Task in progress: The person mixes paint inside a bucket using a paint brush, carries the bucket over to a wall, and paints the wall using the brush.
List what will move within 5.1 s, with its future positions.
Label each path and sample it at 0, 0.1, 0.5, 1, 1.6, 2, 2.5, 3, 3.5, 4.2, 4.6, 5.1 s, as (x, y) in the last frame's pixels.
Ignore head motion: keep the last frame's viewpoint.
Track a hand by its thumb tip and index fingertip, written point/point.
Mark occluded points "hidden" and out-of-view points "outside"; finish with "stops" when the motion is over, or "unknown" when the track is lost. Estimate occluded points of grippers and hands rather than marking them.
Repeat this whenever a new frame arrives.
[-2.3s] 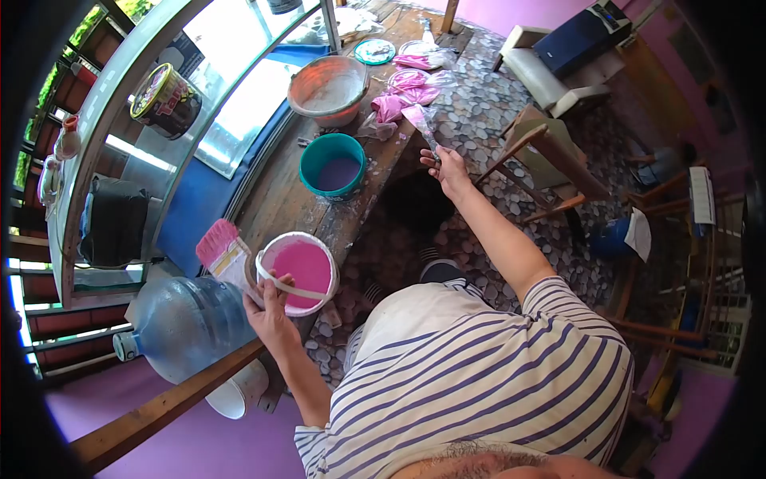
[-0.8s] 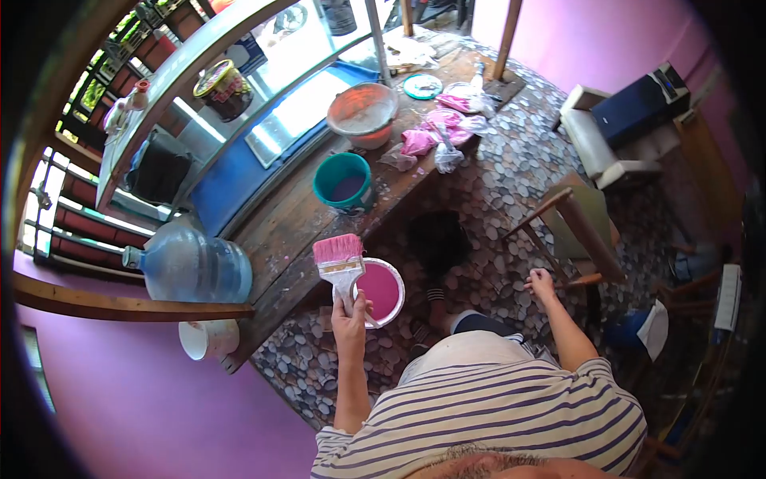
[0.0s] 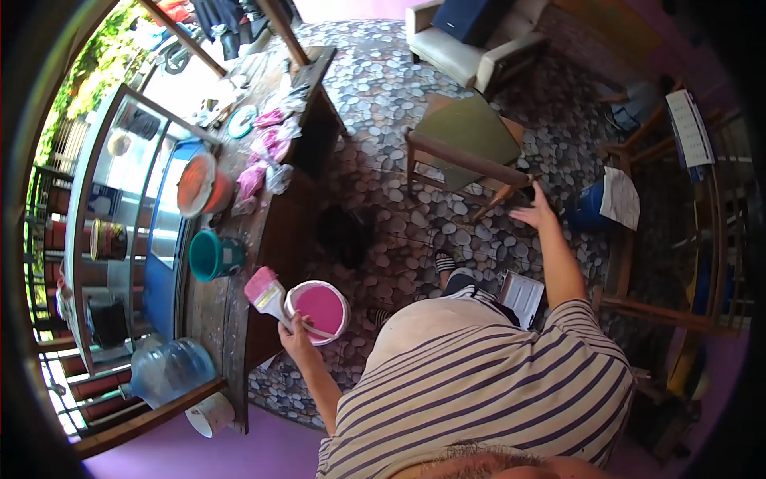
white bucket of pink paint: (317, 313) (327, 297) (362, 238) (366, 199) (335, 123) (340, 112) (368, 69) (383, 26) (375, 5) outside outside outside
wide paint brush: (269, 297) (269, 284) (283, 238) (304, 174) (282, 118) (293, 107) (325, 67) (351, 25) (355, 8) outside outside outside
wooden chair with green seat: (464, 153) (464, 153) (465, 147) (456, 132) (413, 95) (394, 77) (377, 58) (371, 51) (365, 33) (350, 19) (329, 13) (315, 6)
left hand: (295, 315)/(293, 312) (299, 302)/(294, 300) (316, 254)/(307, 254) (331, 193)/(324, 194) (308, 129)/(305, 133) (317, 114)/(313, 118) (351, 70)/(345, 76) (373, 27)/(367, 30) (372, 7)/(368, 9) outside outside outside
right hand: (537, 180)/(527, 202) (530, 171)/(515, 193) (522, 167)/(513, 173) (509, 146)/(505, 150) (458, 88)/(457, 93) (438, 62)/(437, 67) (417, 36)/(417, 41) (413, 21)/(414, 25) (397, 5)/outside (354, 15)/(356, 11) (316, 12)/(320, 10) (291, 10)/(295, 10)

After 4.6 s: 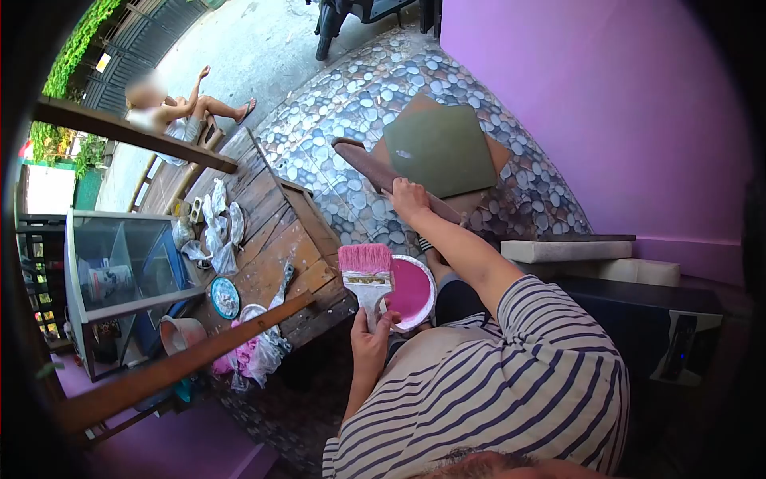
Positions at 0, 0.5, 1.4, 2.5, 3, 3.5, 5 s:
white bucket of pink paint: (407, 292) (393, 163) (326, 85) outside outside outside hidden
wide paint brush: (366, 274) (353, 163) (292, 82) outside outside outside hidden
wooden chair with green seat: (429, 160) (426, 125) (429, 82) stops
left hand: (389, 315)/(386, 303) (377, 193)/(374, 186) (308, 97)/(307, 95) outside outside outside unknown
right hand: (385, 194)/(398, 187) (367, 116)/(377, 116) (369, 48)/(383, 47) (596, 64)/(601, 64) (618, 42)/(627, 43) (598, 8)/(605, 8) unknown

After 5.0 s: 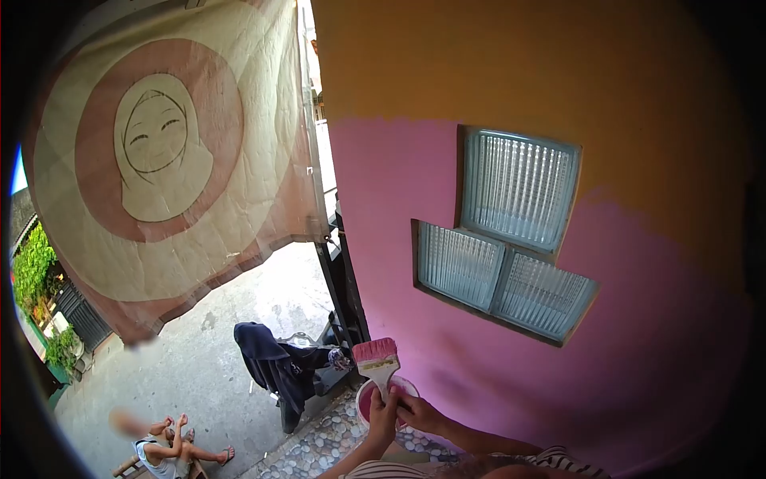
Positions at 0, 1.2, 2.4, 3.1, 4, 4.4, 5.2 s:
white bucket of pink paint: (385, 401) (332, 351) (325, 368) (330, 347) (350, 357) (339, 363) (306, 370)
wide paint brush: (378, 364) (371, 349) (341, 365) (352, 347) (390, 325) (388, 216) (335, 105)
left hand: (392, 388)/(391, 383) (330, 324)/(331, 320) (334, 326)/(337, 325) (331, 308)/(334, 308) (340, 307)/(343, 306) (331, 325)/(333, 325) (296, 344)/(299, 345)
right hand: (394, 407)/(390, 396) (396, 366)/(400, 364) (349, 368)/(354, 370) (372, 337)/(373, 347) (430, 325)/(421, 325) (438, 234)/(428, 225) (301, 45)/(300, 48)

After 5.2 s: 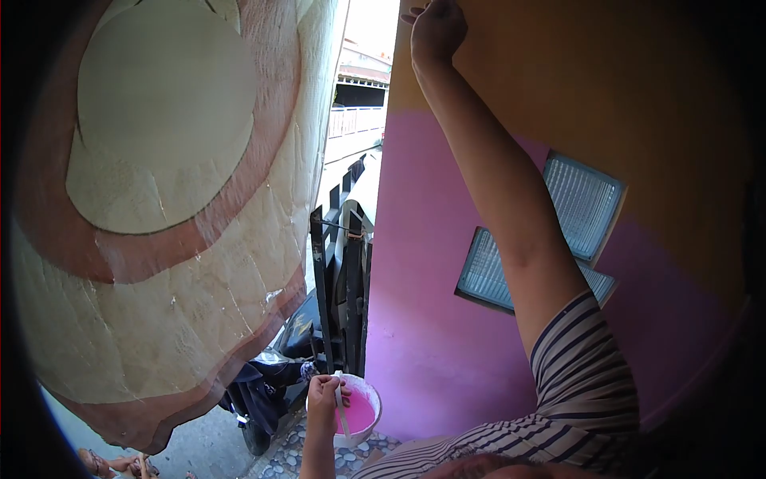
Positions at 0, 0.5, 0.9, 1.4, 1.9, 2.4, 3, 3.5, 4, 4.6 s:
white bucket of pink paint: (353, 410) (345, 415) (340, 419) (357, 420) (407, 435) (447, 438) (445, 436) (430, 431) (414, 429) (362, 423)
wide paint brush: (464, 74) (426, 11) (430, 5) outside (497, 28) hidden hidden hidden (495, 123) (415, 115)
left hand: (335, 378)/(334, 378) (332, 386)/(330, 387) (326, 388)/(326, 390) (342, 395)/(342, 394) (391, 409)/(390, 408) (435, 417)/(433, 417) (435, 414)/(433, 414) (419, 408)/(418, 409) (404, 406)/(403, 408) (356, 394)/(357, 396)
right hand: outside (415, 26)/(411, 31) outside/(390, 3) (416, 10)/(419, 12) (468, 33)/(465, 36) (527, 69)/(530, 72) (546, 44)/(534, 57) (526, 45)/(515, 64) (477, 150)/(467, 157) (403, 147)/(398, 156)

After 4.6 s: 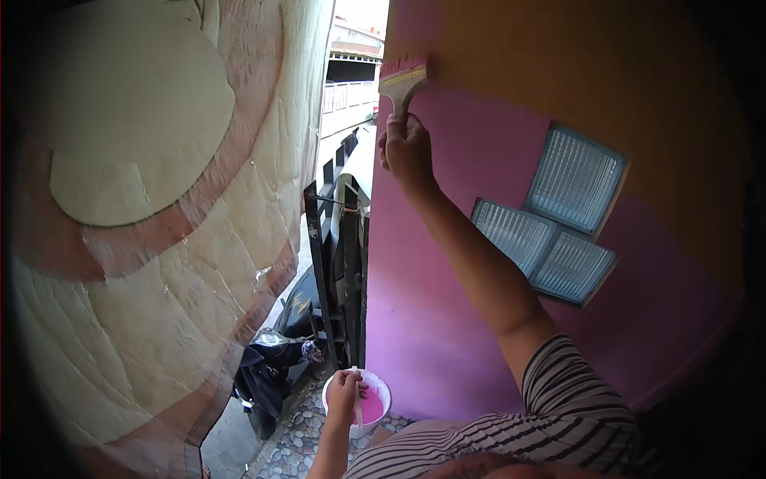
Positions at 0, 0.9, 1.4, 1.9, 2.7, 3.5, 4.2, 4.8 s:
white bucket of pink paint: (363, 402) (400, 406) (410, 401) (390, 393) (387, 401) (390, 414) (401, 417) (397, 416)
wide paint brush: (403, 81) (479, 62) (488, 64) (452, 30) (427, 124) hidden hidden hidden
left hand: (356, 373)/(356, 374) (392, 382)/(392, 383) (401, 376)/(401, 377) (382, 370)/(383, 371) (379, 376)/(379, 378) (380, 388)/(381, 389) (388, 396)/(388, 396) (384, 395)/(384, 396)
right hand: (391, 114)/(387, 124) (467, 80)/(456, 93) (475, 83)/(459, 97) (440, 41)/(432, 61) (415, 148)/(406, 163) (447, 14)/(437, 30) outside/(456, 6) (474, 33)/(463, 47)

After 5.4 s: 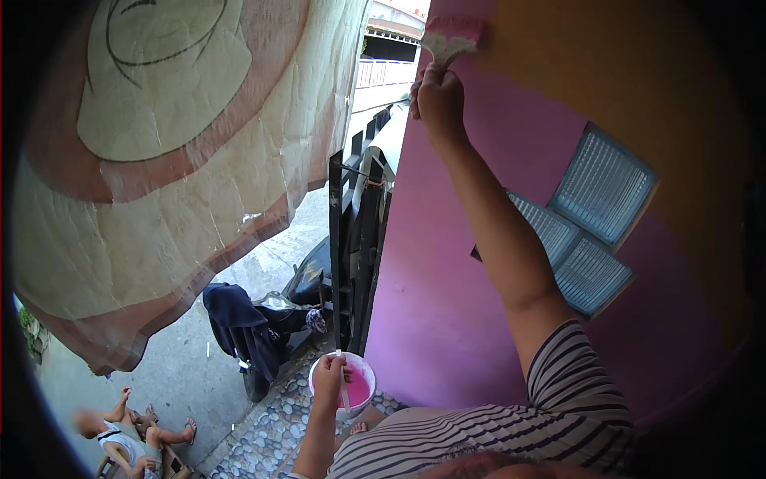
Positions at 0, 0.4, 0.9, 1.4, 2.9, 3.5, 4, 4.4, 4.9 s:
white bucket of pink paint: (348, 384) (346, 380) (333, 373) (308, 369) (355, 397) (344, 369) (343, 349) (352, 345) (365, 339)
wide paint brush: (450, 43) (430, 103) (397, 162) (351, 337) (343, 384) (353, 354) (356, 343) (372, 330) (392, 315)
left hand: (341, 357)/(342, 359) (340, 354)/(341, 356) (323, 341)/(325, 344) (278, 328)/(289, 336) (329, 340)/(335, 350) (327, 313)/(332, 324) (326, 288)/(330, 300) (339, 275)/(344, 286) (358, 271)/(361, 279)
right hand: (432, 68)/(421, 80) (414, 123)/(404, 138) (394, 187)/(387, 199) (381, 342)/(382, 352) (346, 383)/(346, 378) (373, 348)/(379, 358) (379, 344)/(382, 355) (395, 343)/(390, 349) (408, 335)/(404, 340)

